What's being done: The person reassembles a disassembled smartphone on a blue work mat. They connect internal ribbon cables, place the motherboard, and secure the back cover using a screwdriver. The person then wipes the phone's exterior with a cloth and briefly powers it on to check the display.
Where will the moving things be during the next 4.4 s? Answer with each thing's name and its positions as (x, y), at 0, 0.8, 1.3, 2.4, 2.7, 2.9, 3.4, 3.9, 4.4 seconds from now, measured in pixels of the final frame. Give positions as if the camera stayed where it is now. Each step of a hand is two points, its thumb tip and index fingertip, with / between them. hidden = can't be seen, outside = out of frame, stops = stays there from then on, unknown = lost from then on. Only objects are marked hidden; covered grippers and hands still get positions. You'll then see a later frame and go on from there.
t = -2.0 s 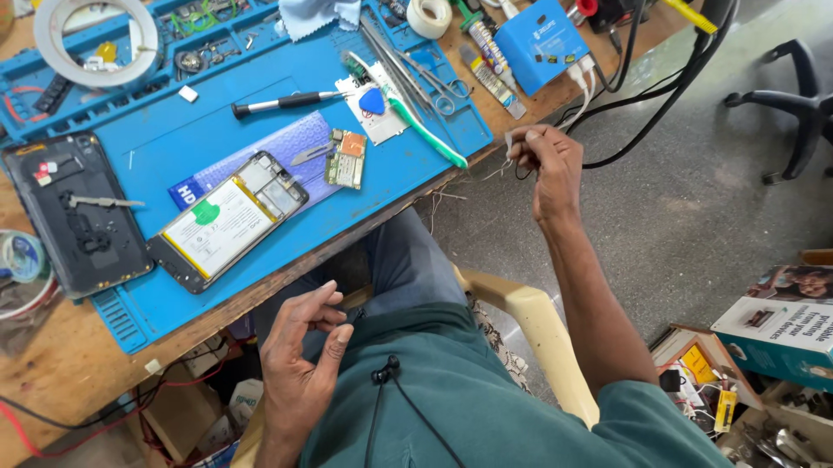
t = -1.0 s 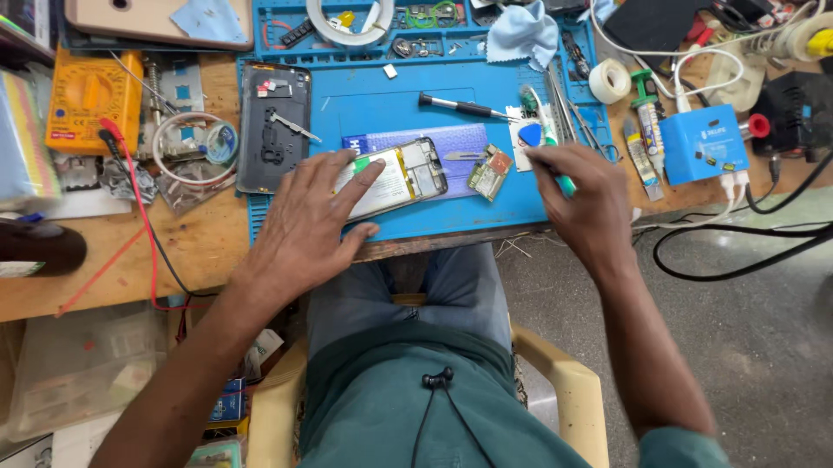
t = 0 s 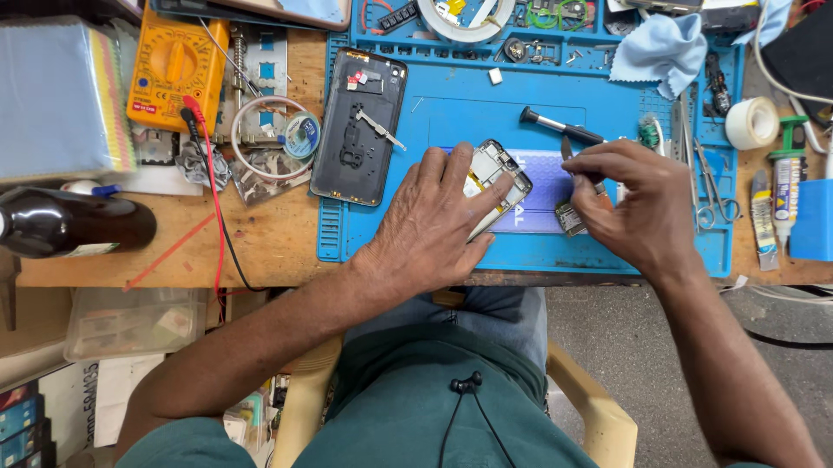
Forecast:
small metal scalpel blade: (566, 148) (530, 175) (524, 176) (517, 175) stops
right hand: (574, 177)/(569, 160) (537, 194)/(536, 176) (536, 198)/(532, 179) (532, 195)/(529, 180) (532, 194)/(530, 179) stops

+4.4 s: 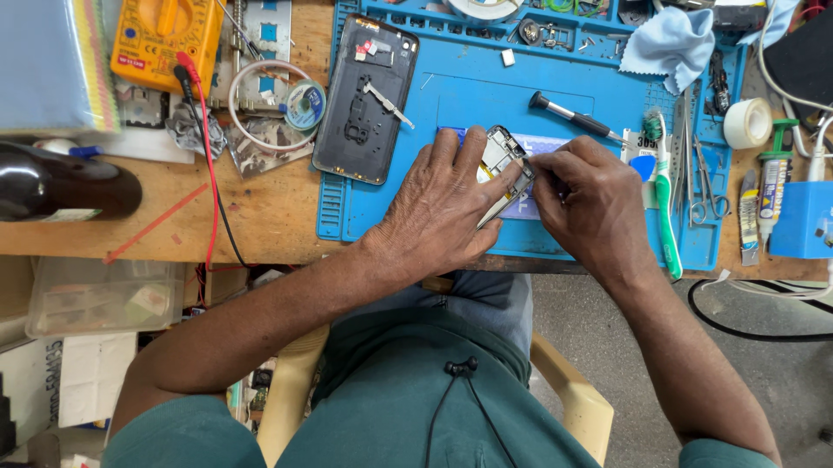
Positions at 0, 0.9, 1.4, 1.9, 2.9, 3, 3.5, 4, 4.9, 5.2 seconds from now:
open smartphone chassis with battery: (498, 172) (491, 170) (489, 170) (481, 166) (480, 172) stops
small metal scalpel blade: (527, 159) (524, 162) (520, 161) hidden hidden hidden hidden (519, 195) (521, 171) (522, 170)
left hand: (494, 224)/(516, 160) (475, 216)/(510, 163) (469, 212)/(509, 163) (462, 207)/(504, 162) (471, 222)/(499, 164) (471, 222)/(500, 165) (474, 226)/(494, 161) (475, 229)/(497, 160) (475, 231)/(504, 162) (476, 231)/(503, 163)
right hand: (536, 177)/(534, 164) (536, 169)/(534, 157) (535, 174)/(527, 156) (527, 164)/(531, 157) (579, 102)/(580, 109) (576, 111)/(580, 111) (600, 102)/(587, 94) (521, 205)/(525, 197) (526, 178)/(531, 170) (527, 178)/(531, 169)

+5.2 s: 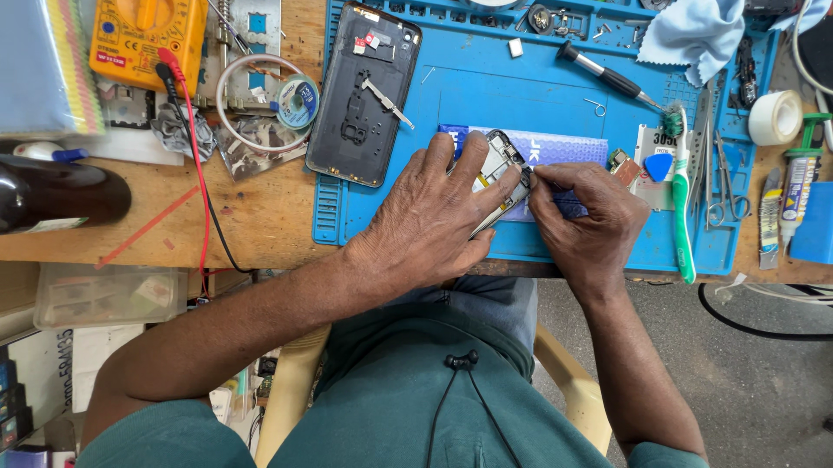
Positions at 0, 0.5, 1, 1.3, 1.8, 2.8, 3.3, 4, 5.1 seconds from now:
open smartphone chassis with battery: (492, 178) (493, 179) (493, 178) (493, 179) (494, 180) (497, 179) (501, 179) (494, 189) (484, 198)
small metal scalpel blade: (532, 170) (531, 171) (531, 172) (533, 173) (534, 174) (530, 170) (570, 149) (590, 139) (590, 139)
left hand: (483, 234)/(512, 164) (484, 235)/(513, 167) (487, 233)/(514, 164) (485, 233)/(513, 165) (485, 235)/(514, 168) (491, 229)/(514, 164) (491, 232)/(518, 165) (483, 235)/(521, 155) (466, 239)/(519, 189)
right hand: (537, 179)/(542, 169) (534, 182)/(539, 170) (534, 182)/(540, 170) (533, 182)/(540, 172) (536, 183)/(539, 176) (536, 185)/(536, 171) (579, 153)/(578, 137) (551, 174)/(540, 161) (543, 198)/(552, 180)

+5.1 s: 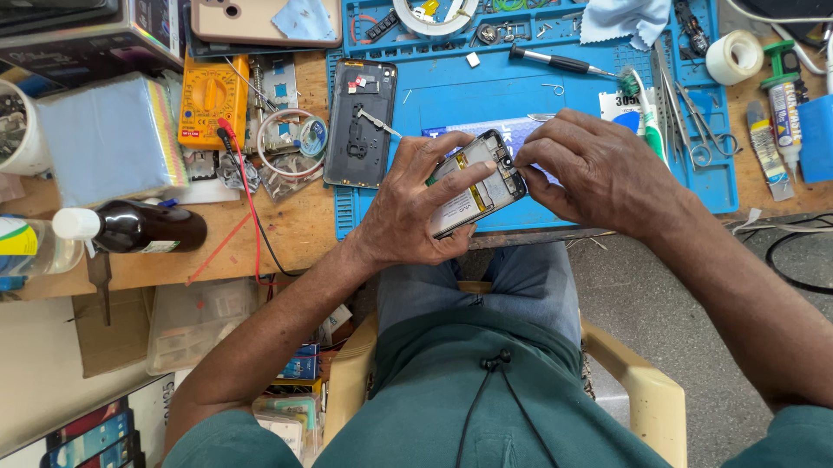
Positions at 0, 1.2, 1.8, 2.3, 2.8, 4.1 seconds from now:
open smartphone chassis with battery: (471, 185) (462, 170) (454, 156) (450, 172) (455, 173) (456, 200)
phone motherboard with copper patch: (591, 136) (591, 136) (591, 146) (523, 214) (602, 182) (589, 162)
left hand: (466, 224)/(491, 166) (468, 211)/(492, 151) (501, 210)/(487, 142) (523, 234)/(525, 188) (450, 238)/(433, 163) (459, 173)/(481, 150)
right hand: (525, 175)/(526, 157) (611, 175)/(611, 150) (579, 151)/(586, 91) (539, 255)/(546, 203) (611, 186)/(618, 154) (603, 176)/(618, 161)

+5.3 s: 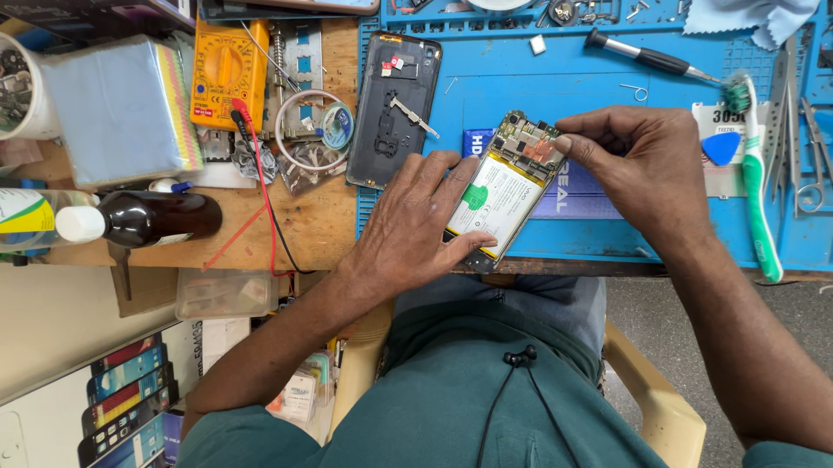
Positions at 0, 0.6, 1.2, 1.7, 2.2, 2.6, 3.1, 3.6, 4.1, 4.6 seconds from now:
open smartphone chassis with battery: (501, 195) (497, 194) (503, 197) (496, 197) (504, 193) (505, 195) (505, 194) (505, 193) (507, 178) (516, 224)
phone motherboard with copper patch: (528, 143) (524, 145) (539, 150) (534, 148) (540, 141) (542, 142) (544, 142) (544, 140) (533, 133) (544, 176)
long metal tweezers: (782, 124) (782, 124) (782, 124) (782, 124) (722, 125) (683, 126) (649, 120) (714, 122) (675, 202) (675, 202)
left hand: (488, 242)/(473, 159) (488, 239)/(471, 155) (499, 212)/(532, 117) (505, 209)/(533, 108) (513, 207)/(539, 104) (511, 208)/(540, 112) (511, 206)/(541, 110) (512, 200)/(539, 119) (496, 187)/(488, 116) (509, 217)/(514, 152)
right hand: (561, 144)/(563, 126) (554, 152)/(556, 133) (610, 132)/(603, 113) (773, 174)/(788, 159) (826, 96)/(823, 65) (679, 130)/(710, 99) (638, 125)/(665, 98) (697, 126)/(720, 92) (537, 222)/(553, 160) (599, 189)/(606, 152)

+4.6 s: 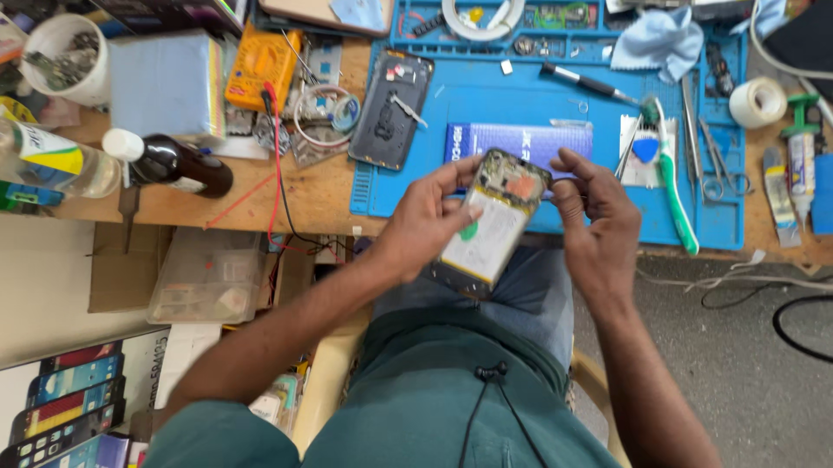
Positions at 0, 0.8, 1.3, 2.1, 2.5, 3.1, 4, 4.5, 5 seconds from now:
open smartphone chassis with battery: (488, 224) (472, 336) (471, 337) (471, 344) (471, 346) (469, 339) stops
phone motherboard with copper patch: (512, 179) (481, 300) (478, 300) (481, 312) (479, 312) (479, 305) stops
left hand: (482, 212)/(488, 160) (453, 295)/(462, 275) (461, 291)/(465, 286) (468, 301)/(469, 302) (467, 294)/(469, 299) (460, 295)/(464, 294) stops
right hand: (554, 186)/(559, 157) (493, 287)/(490, 278) (496, 295)/(491, 283) (488, 299)/(488, 297) (486, 298)/(485, 296) (468, 320)/(482, 284) (499, 319)/(495, 276) (493, 314)/(497, 286) (492, 318)/(495, 290)

